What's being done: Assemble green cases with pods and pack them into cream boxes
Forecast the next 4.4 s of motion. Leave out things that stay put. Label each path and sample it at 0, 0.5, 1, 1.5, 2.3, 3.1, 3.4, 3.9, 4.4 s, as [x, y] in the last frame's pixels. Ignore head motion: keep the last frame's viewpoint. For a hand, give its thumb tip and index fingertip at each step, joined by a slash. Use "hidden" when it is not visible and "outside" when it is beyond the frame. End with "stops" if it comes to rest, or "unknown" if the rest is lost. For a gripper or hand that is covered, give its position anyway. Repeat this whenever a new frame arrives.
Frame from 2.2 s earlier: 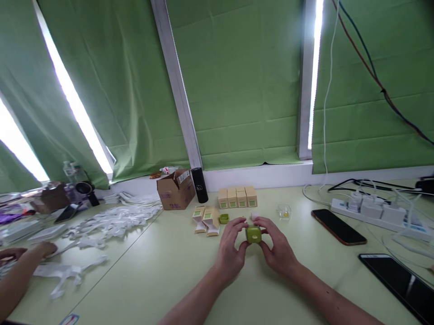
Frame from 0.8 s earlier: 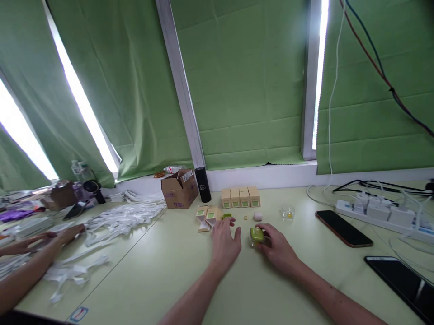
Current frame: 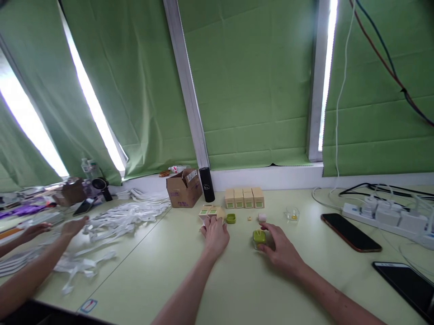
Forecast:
cream box with green label: [216, 214] [251, 204] [276, 214] [261, 232] [265, 230] [258, 219] stops
left hand: [222, 226]/[225, 226] [244, 235]/[253, 220] [254, 249]/[265, 245] [244, 237]/[248, 224] [254, 240]/[252, 221] [248, 218]/[246, 208] [254, 232]/[253, 217] stops
right hand: [263, 244]/[260, 225] [265, 227]/[267, 219] [270, 225]/[271, 220] [271, 240]/[266, 227] [266, 238]/[267, 219] [268, 227]/[262, 218] [270, 225]/[264, 217] [269, 228]/[262, 218] [266, 232]/[262, 218]

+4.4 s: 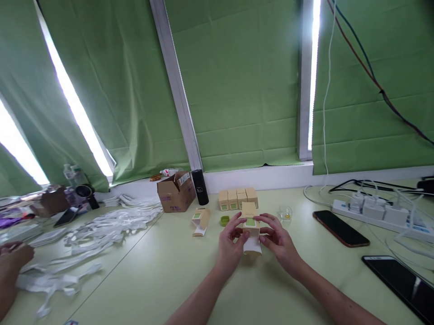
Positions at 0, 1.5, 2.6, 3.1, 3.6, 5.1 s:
cream box with green label: [250, 224] [253, 222] [249, 220] [250, 219] [249, 218] [229, 217]
left hand: [249, 232]/[246, 222] [258, 247]/[247, 216] [247, 231]/[242, 220] [250, 235]/[244, 220] [249, 232]/[243, 222] [235, 224]/[225, 216]
right hand: [260, 234]/[256, 220] [261, 228]/[258, 218] [257, 237]/[253, 223] [257, 234]/[254, 221] [258, 234]/[253, 222] [257, 248]/[246, 229]

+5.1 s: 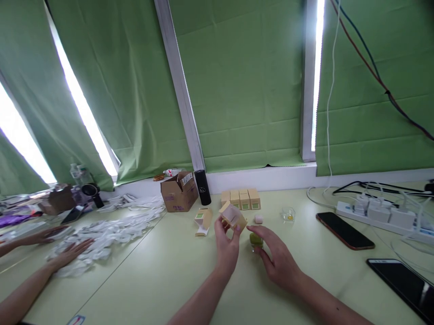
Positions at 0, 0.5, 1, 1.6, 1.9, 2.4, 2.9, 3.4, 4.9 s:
green case with clear base: [256, 241] [258, 240] [263, 238] [268, 221] [262, 221] [259, 225] [265, 224] [263, 226] [257, 243]
cream box with green label: [233, 218] [241, 232] [246, 235] [250, 240] [257, 246] stops
left hand: [239, 224]/[228, 216] [240, 238]/[235, 221] [241, 233]/[237, 222] [244, 230]/[243, 220] [251, 234]/[251, 223] [251, 234]/[252, 224] [246, 238]/[251, 223] [244, 241]/[250, 224] [244, 242]/[250, 225]
right hand: [260, 248]/[249, 229] [263, 247]/[257, 230] [268, 244]/[262, 226] [270, 224]/[272, 213] [269, 227]/[271, 215] [266, 229]/[266, 219] [268, 226]/[271, 216] [266, 229]/[268, 217] [260, 237]/[257, 244]

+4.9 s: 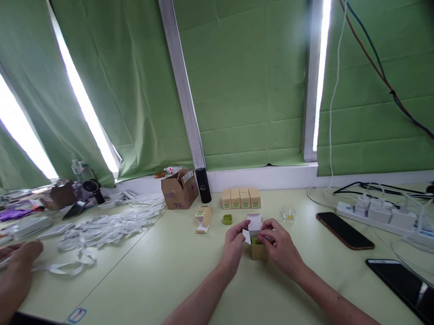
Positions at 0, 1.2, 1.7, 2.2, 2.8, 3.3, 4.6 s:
left hand: [244, 240]/[250, 223] [253, 232]/[249, 222] [253, 236]/[248, 223] [253, 236]/[248, 224] [251, 236]/[249, 231] [248, 237]/[248, 234] [247, 246]/[251, 248]
right hand: [260, 235]/[257, 242] [266, 228]/[265, 222] [263, 229]/[263, 223] [259, 232]/[260, 226] [259, 232]/[260, 227] [263, 234]/[262, 235] [266, 245]/[266, 250]

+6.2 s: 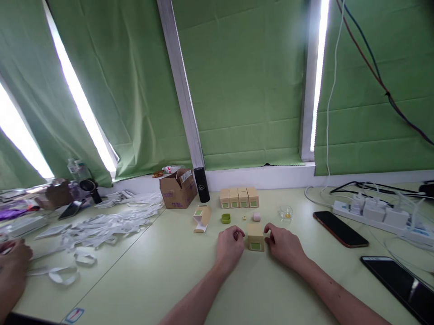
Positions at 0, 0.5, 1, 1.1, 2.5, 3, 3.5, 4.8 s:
cream box with green label: [256, 237] [256, 237] [255, 237] [255, 236] [263, 198] [261, 193] stops
green case lid: [226, 218] [226, 218] [226, 218] [226, 218] [226, 218] [226, 218] [226, 218] [244, 223]
left hand: [237, 237]/[244, 238] [239, 235]/[242, 239] [238, 236]/[242, 235] [238, 236]/[242, 235] [239, 237]/[244, 237] [240, 238]/[245, 237] [240, 239]/[245, 238] [241, 231]/[244, 213]
right hand: [271, 238]/[267, 235] [274, 240]/[267, 235] [261, 246]/[254, 225] [263, 242]/[254, 227] [270, 208]/[266, 203] [266, 206]/[263, 201] [268, 219]/[259, 212] [262, 234]/[257, 223]

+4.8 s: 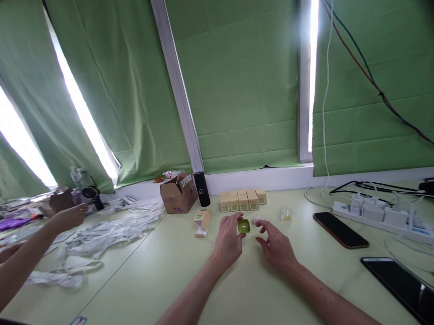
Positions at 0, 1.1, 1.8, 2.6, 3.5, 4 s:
green case lid: [243, 227] [253, 232] [233, 224] [234, 224] [249, 232] [251, 237]
small yellow insert: [243, 221] [243, 221] [243, 221] [248, 227] [260, 230] [257, 234]
left hand: [241, 235]/[243, 217] [250, 243]/[251, 225] [232, 225]/[231, 216] [230, 226]/[232, 218] [252, 245]/[244, 226] [255, 249]/[248, 230]
right hand: [262, 238]/[256, 226] [257, 240]/[253, 225] [258, 228]/[252, 223] [251, 224]/[249, 229] [262, 229]/[259, 230] [259, 233]/[259, 235]

